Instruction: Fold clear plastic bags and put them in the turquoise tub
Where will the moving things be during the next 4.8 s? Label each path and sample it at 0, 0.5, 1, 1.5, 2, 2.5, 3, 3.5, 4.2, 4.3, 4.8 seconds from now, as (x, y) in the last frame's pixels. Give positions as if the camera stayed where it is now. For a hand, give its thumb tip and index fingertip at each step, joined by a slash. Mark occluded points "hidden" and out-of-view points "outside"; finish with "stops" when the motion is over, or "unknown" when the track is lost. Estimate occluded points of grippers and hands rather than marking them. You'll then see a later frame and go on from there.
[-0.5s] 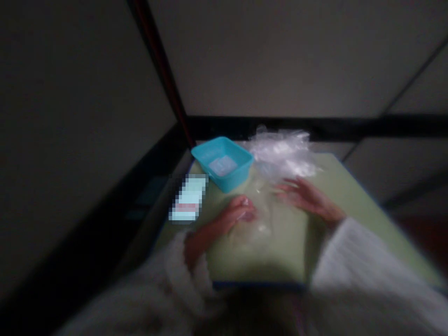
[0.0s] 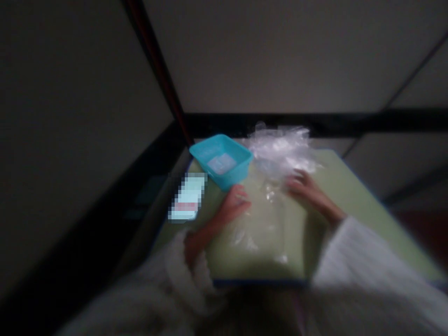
left hand: (249, 205)/(244, 192) (248, 210)/(247, 191) (240, 211)/(248, 193) (237, 205)/(248, 198) (256, 220)/(266, 218) (270, 250)/(282, 239) (274, 262)/(284, 250) (274, 271)/(289, 249) (273, 270)/(290, 249) (273, 270)/(289, 249) (268, 242)/(270, 241)
right hand: (289, 182)/(292, 170) (279, 206)/(271, 190) (293, 196)/(280, 181) (290, 200)/(278, 180) (281, 207)/(270, 187) (301, 194)/(289, 174) (275, 206)/(264, 199) (266, 213)/(257, 196) (268, 199)/(263, 184) (272, 195)/(268, 182) (279, 197)/(271, 187)

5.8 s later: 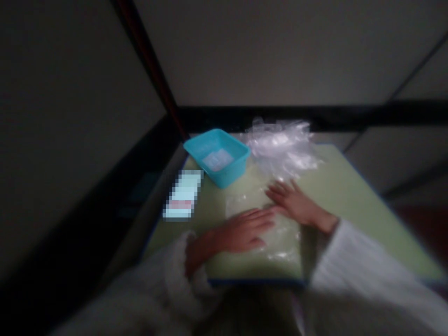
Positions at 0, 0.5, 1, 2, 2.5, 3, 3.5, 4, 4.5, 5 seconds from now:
left hand: (265, 247)/(277, 227) (259, 216)/(261, 199) (255, 222)/(254, 198) (237, 200)/(241, 196) (240, 202)/(244, 198) (252, 212)/(257, 204) (257, 224)/(257, 198) (255, 225)/(258, 200) (246, 219)/(248, 194) (241, 213)/(241, 190)
right hand: (270, 211)/(264, 197) (260, 214)/(253, 193) (265, 207)/(263, 184) (272, 196)/(267, 185) (277, 189)/(277, 190) (272, 205)/(263, 192) (266, 230)/(260, 194) (264, 235)/(259, 199) (281, 226)/(275, 194) (277, 213)/(272, 184)

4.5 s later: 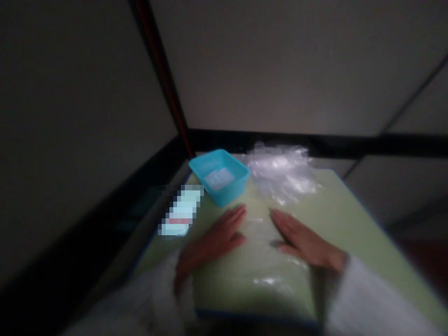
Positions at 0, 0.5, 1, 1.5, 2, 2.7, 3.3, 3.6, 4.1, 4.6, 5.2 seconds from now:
left hand: (242, 242)/(246, 214) (238, 235)/(240, 210) (261, 264)/(268, 236) (267, 300)/(279, 262) (251, 299)/(267, 260) (236, 253)/(241, 245) (245, 267)/(255, 263) (254, 285)/(268, 270) (257, 302)/(271, 268) (257, 313)/(274, 266) (257, 315)/(274, 265)
right hand: (278, 252)/(273, 216) (275, 238)/(271, 206) (275, 292)/(264, 228) (283, 299)/(268, 231) unknown

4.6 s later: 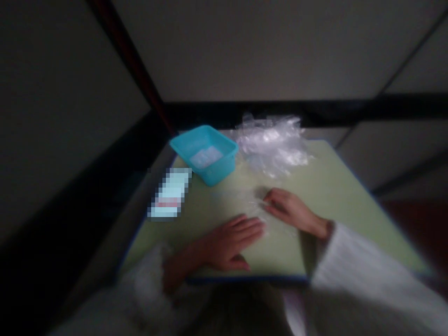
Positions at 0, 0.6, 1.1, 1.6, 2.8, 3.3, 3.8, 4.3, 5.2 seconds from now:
left hand: (252, 276)/(267, 235) (252, 277)/(266, 235) (253, 276)/(267, 235) (253, 275)/(268, 238) (247, 260)/(257, 248) (260, 292)/(273, 275) (238, 201)/(243, 194) (232, 193)/(236, 190) (234, 198)/(237, 185)
right hand: (266, 208)/(265, 207) (264, 211)/(263, 207) (263, 211)/(252, 196) (260, 217)/(250, 198) (263, 209)/(254, 194) (260, 220)/(245, 207) (272, 196)/(262, 185) (283, 189)/(275, 187) (267, 201)/(259, 188)

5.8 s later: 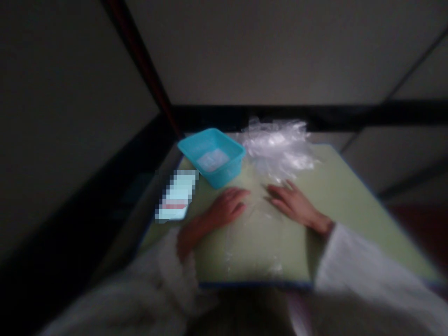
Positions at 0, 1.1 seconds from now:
left hand: (243, 206)/(250, 196) (236, 198)/(240, 187)

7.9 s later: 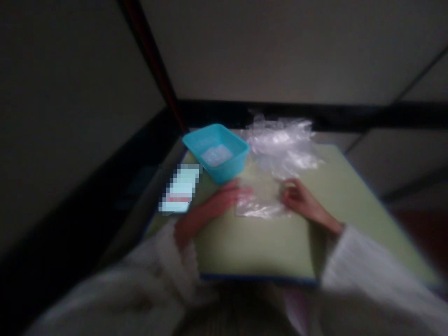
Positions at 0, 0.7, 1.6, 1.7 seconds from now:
left hand: (236, 196)/(240, 183) (243, 195)/(247, 179) (262, 222)/(261, 195) (262, 223)/(261, 196)
right hand: (282, 201)/(285, 186) (281, 202)/(280, 191) (264, 221)/(263, 195) (264, 223)/(263, 194)

